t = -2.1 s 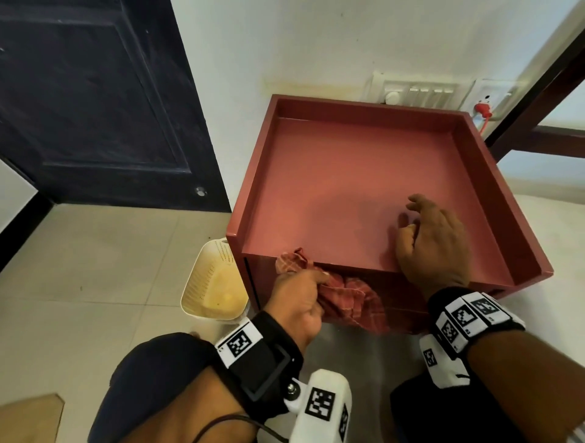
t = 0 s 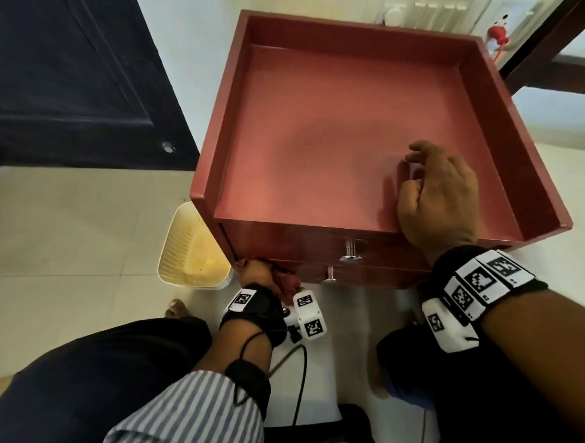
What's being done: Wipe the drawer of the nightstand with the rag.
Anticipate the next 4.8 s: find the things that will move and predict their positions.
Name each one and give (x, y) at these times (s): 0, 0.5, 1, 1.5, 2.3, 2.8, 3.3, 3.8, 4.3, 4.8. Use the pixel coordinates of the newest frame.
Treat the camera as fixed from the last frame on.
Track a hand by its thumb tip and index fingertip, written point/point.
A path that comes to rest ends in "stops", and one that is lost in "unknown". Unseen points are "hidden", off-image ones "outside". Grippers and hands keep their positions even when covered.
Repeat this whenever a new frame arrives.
red checked rag: (285, 281) (289, 277) (301, 294) (308, 289) (324, 285) (303, 279) (370, 286) (277, 279) (321, 295) (312, 292)
left hand: (267, 257)/(267, 257) (267, 251)/(268, 238) (282, 264)/(296, 269) (280, 270)/(288, 272) (322, 263)/(329, 262) (305, 264)/(313, 262) (361, 279)/(366, 269) (272, 274)/(279, 271) (319, 294)/(326, 293) (307, 288)/(311, 285)

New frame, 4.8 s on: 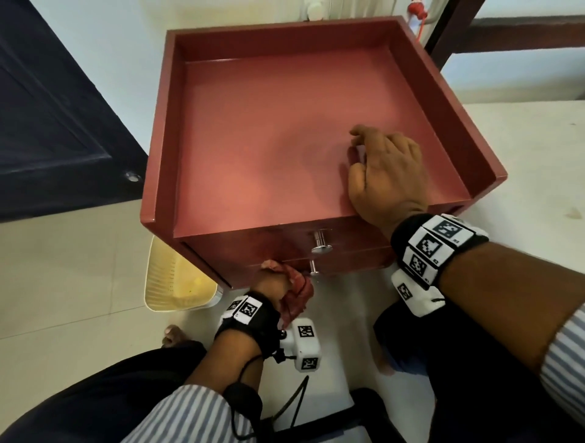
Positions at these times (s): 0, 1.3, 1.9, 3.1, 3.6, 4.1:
red checked rag: (295, 289) (346, 281) (303, 286) (291, 325) (301, 319) (333, 286)
left hand: (290, 286)/(292, 282) (343, 276)/(350, 271) (289, 282)/(295, 280) (288, 314)/(282, 315) (306, 294)/(314, 295) (183, 105)/(130, 69)
right hand: (358, 165)/(356, 132) (358, 167)/(356, 129) (356, 166)/(356, 131) (364, 172)/(358, 141) (307, 283)/(294, 288) (340, 264)/(336, 278)

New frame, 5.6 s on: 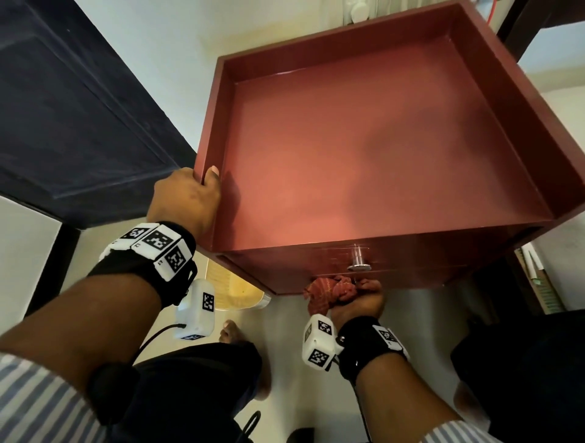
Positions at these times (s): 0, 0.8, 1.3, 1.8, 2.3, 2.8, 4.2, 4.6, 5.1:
red checked rag: (329, 292) (340, 315) (330, 295) (328, 296) (340, 291) (330, 294) (352, 291) (362, 276) (347, 275)
right hand: (365, 278)/(361, 290) (349, 283)/(346, 299) (358, 274)/(364, 288) (365, 280)/(344, 280) (356, 278)/(342, 276) (351, 281)/(323, 284) (382, 271)/(364, 276) (393, 252)/(371, 259) (363, 258)/(359, 256)

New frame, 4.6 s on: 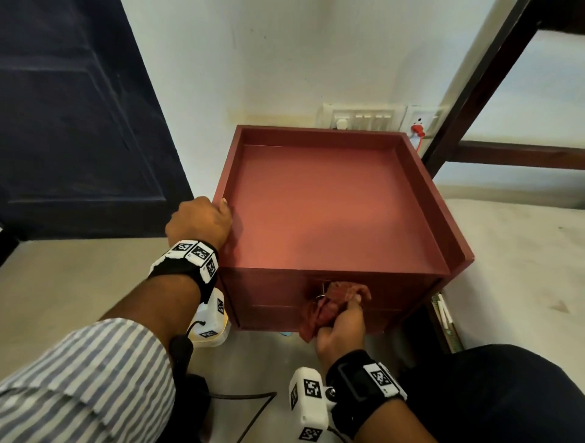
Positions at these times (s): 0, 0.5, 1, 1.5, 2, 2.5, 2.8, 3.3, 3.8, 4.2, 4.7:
red checked rag: (327, 305) (314, 305) (301, 302) (306, 310) (315, 307) (310, 299) (305, 300) (308, 304) (324, 295) (301, 307) (304, 308)
right hand: (352, 289)/(336, 292) (330, 290)/(325, 292) (342, 291)/(302, 277) (331, 288)/(317, 291) (311, 286)/(341, 291) (344, 279)/(323, 281) (310, 291)/(321, 287) (325, 276)/(314, 286) (345, 287)/(338, 279) (315, 284)/(299, 288) (309, 287)/(321, 296)

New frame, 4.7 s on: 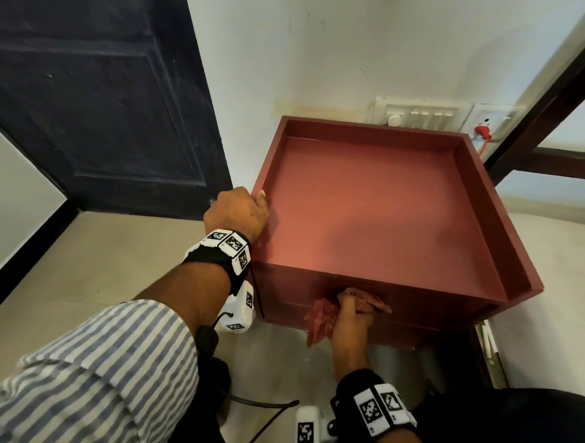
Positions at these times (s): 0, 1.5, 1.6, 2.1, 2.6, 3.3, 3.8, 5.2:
red checked rag: (333, 313) (329, 315) (339, 317) (349, 327) (341, 324) (343, 334) (341, 319) (321, 317)
right hand: (340, 292)/(352, 303) (369, 298)/(348, 299) (352, 297)/(360, 307) (368, 323)/(370, 313) (352, 310)/(361, 309) (343, 308)/(349, 317) (342, 322)/(337, 310) (355, 295)/(348, 311)

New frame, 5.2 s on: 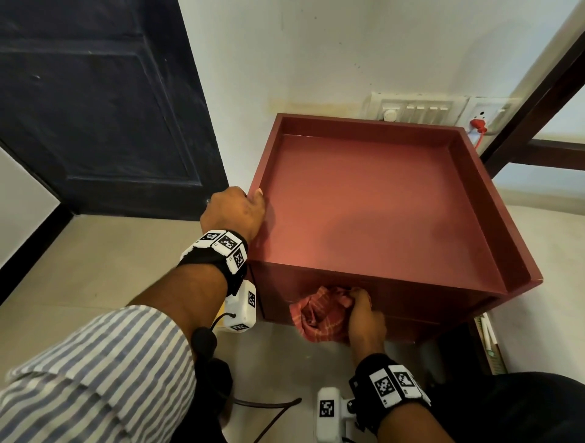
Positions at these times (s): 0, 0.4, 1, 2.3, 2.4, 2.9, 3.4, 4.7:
red checked rag: (322, 314) (325, 307) (335, 303) (348, 323) (363, 314) (366, 301) (324, 305) (350, 308)
right hand: (355, 291)/(348, 308) (360, 291)/(338, 287) (369, 299)/(345, 286) (367, 305)/(373, 299) (363, 311)/(370, 302) (358, 305)/(362, 296) (340, 302)/(326, 290) (384, 299)/(372, 313)

